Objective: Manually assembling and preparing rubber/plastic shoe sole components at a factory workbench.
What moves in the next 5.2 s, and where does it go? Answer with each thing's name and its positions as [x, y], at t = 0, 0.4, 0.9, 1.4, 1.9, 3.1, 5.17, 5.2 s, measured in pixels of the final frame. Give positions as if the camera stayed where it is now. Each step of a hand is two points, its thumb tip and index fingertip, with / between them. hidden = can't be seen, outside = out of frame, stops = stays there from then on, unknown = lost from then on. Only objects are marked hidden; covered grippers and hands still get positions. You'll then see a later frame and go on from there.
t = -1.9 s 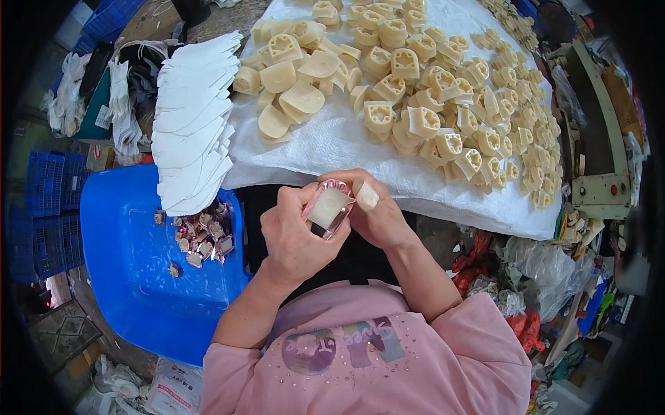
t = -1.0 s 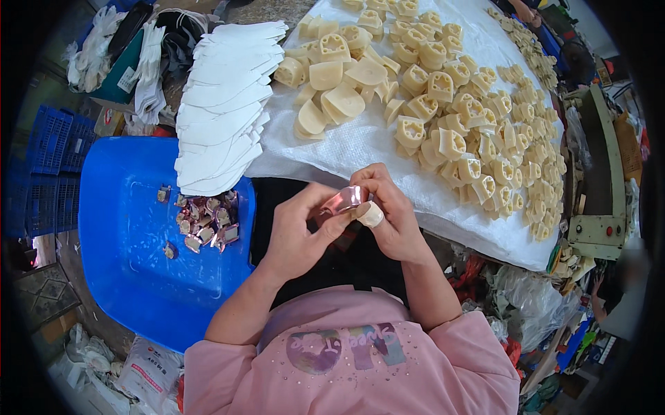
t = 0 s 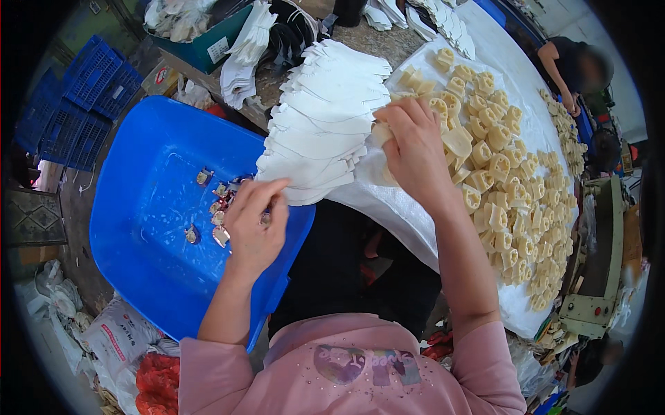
white-backed metallic pink strip: hidden hidden hidden hidden hidden [323, 103] [369, 210] [370, 210]
left hand: [278, 203]/[281, 184] [349, 166]/[361, 142] [344, 165]/[355, 144] [344, 168]/[354, 145] [344, 165]/[354, 142] [314, 112]/[316, 93] [359, 206]/[371, 192] [358, 206]/[371, 193]
right hand: [391, 136]/[379, 120] [373, 108]/[363, 99] [370, 108]/[356, 101] [338, 103]/[317, 94] [357, 112]/[336, 101] [363, 126]/[347, 109] [432, 222]/[430, 207] [433, 224]/[431, 207]

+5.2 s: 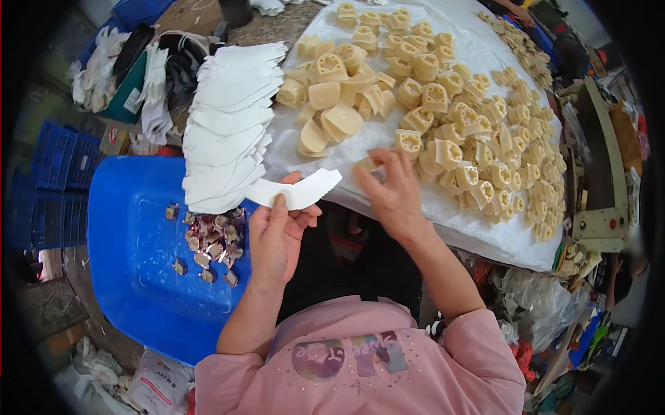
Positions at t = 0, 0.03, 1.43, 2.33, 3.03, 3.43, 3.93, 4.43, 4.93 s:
beige plastic heel block: hidden hidden [351, 210] [355, 220] [329, 200] [364, 231] [357, 215] [364, 234] [369, 222]
white-backed metallic pink strip: [295, 193] [295, 193] [326, 204] [346, 221] [343, 188] [375, 215] [361, 222] [360, 237] [360, 214]
left hand: [280, 193]/[293, 175] [279, 194]/[294, 175] [315, 210]/[325, 196] [346, 223]/[348, 209] [322, 218]/[330, 213] [354, 240]/[356, 239] [345, 222]/[345, 221] [352, 237]/[353, 236] [362, 218]/[358, 212]
right hand: [374, 182]/[362, 167] [376, 183]/[365, 167] [366, 221]/[367, 216] [363, 224]/[360, 216] [352, 241]/[361, 213] [398, 218]/[384, 207] [376, 221]/[363, 213] [359, 230]/[349, 211] [372, 214]/[372, 207]

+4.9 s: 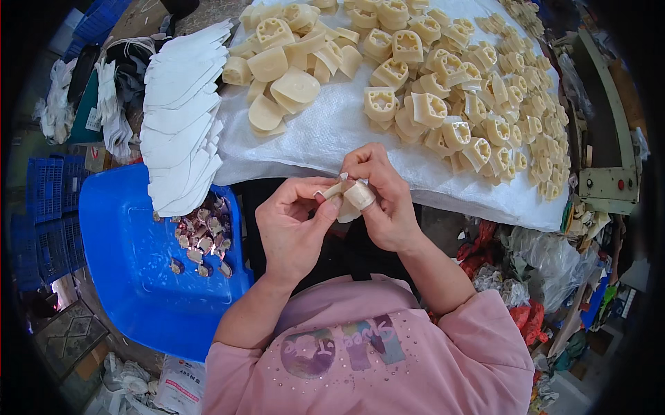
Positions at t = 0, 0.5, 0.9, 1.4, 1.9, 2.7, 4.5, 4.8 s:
beige plastic heel block: [344, 200] [343, 202] [350, 198] [343, 219] [334, 208] [338, 213] [339, 200] [334, 193]
white-backed metallic pink strip: [332, 192] [345, 200] [332, 201] [329, 207] [333, 201] [325, 212] [330, 188] [339, 171]
left hand: [335, 197]/[329, 191] [339, 205]/[330, 198] [317, 217]/[317, 162] [320, 211]/[335, 164] [313, 198]/[313, 156] [344, 225]/[327, 162] [357, 205]/[328, 181] [351, 198]/[317, 178]
right hand: [347, 190]/[346, 182] [357, 203]/[349, 186] [349, 204]/[352, 150] [336, 188]/[327, 185] [329, 214]/[308, 197] [337, 178]/[319, 185] [349, 173]/[333, 176] [366, 169]/[338, 172]

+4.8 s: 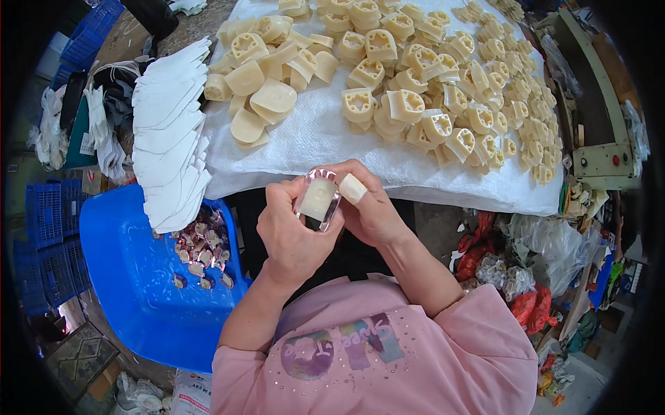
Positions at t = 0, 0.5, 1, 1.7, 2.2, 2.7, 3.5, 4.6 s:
beige plastic heel block: [318, 198] [318, 198] [258, 219] hidden hidden hidden hidden hidden
white-backed metallic pink strip: [321, 176] [325, 205] [264, 202] hidden hidden hidden hidden hidden
white-backed metallic pink strip: hidden hidden hidden hidden hidden hidden [222, 172] [244, 163]
left hand: [336, 202]/[300, 185] [325, 200]/[310, 166] [271, 222]/[242, 191] [171, 223]/[159, 212] [183, 176]/[176, 165] [186, 175]/[177, 165] [232, 208]/[215, 174] [234, 164]/[252, 136]
right hand: [346, 171]/[319, 178] [333, 179]/[317, 174] [282, 203]/[271, 189] [217, 127]/[203, 122] [198, 117]/[193, 118] [183, 126]/[173, 125] [245, 179]/[233, 167] [315, 152]/[318, 119]

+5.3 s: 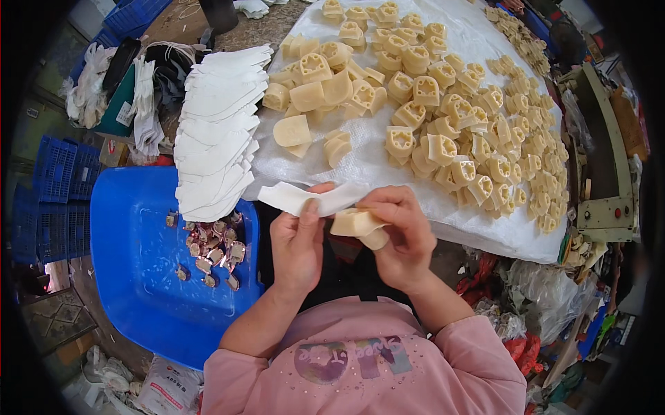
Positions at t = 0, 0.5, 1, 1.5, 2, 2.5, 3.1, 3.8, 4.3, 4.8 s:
beige plastic heel block: [354, 222] [353, 228] [349, 218] [345, 210] [351, 226] [344, 229] [347, 238] [349, 226] [359, 230] [356, 226]
white-backed metallic pink strip: [312, 199] [316, 211] [318, 211] [330, 214] [340, 228] [345, 243] [362, 219] [362, 228] [350, 233] [344, 215]
left hand: [308, 202]/[328, 186] [317, 220]/[346, 204] [316, 217]/[329, 195] [324, 218]/[328, 207] [336, 230]/[338, 218] [350, 243]/[340, 238] [340, 247]/[340, 244] [335, 236]/[336, 238] [351, 239]/[343, 236] [349, 223]/[343, 217]
right hand: [357, 225]/[368, 205] [360, 224]/[368, 218] [358, 222]/[362, 215] [359, 232]/[359, 233] [354, 233]/[353, 227] [353, 243]/[351, 239] [379, 221]/[365, 211] [369, 220]/[352, 211] [353, 217]/[343, 196] [360, 218]/[358, 208]

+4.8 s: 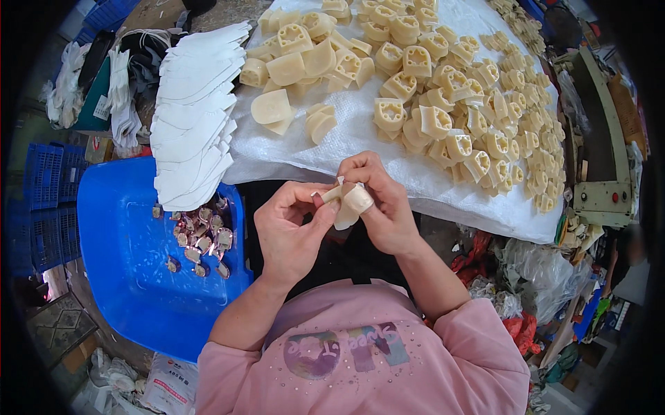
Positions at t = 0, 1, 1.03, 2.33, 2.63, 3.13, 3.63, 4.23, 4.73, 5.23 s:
beige plastic heel block: [342, 206] [342, 216] [340, 215] [332, 208] [327, 201] [341, 198] [337, 212] [340, 211] [313, 203] hidden
white-backed metallic pink strip: [328, 195] [328, 208] [326, 208] [328, 200] [315, 197] [343, 211] [338, 226] [348, 191] [323, 183] hidden
left hand: [335, 204]/[327, 198] [326, 208]/[341, 173] [326, 209]/[341, 174] [325, 205]/[327, 167] [270, 196]/[313, 147] [356, 218]/[338, 177] [346, 222]/[339, 188] [358, 214]/[330, 196] [328, 209]/[299, 189] [216, 227]/[201, 206]
right hand: [346, 198]/[343, 187] [338, 228]/[335, 192] [336, 229]/[333, 194] [338, 214]/[321, 185] [363, 183]/[328, 164] [364, 191]/[355, 184] [349, 191]/[348, 189] [364, 188]/[336, 187] [357, 169]/[329, 164] [272, 144]/[245, 119]

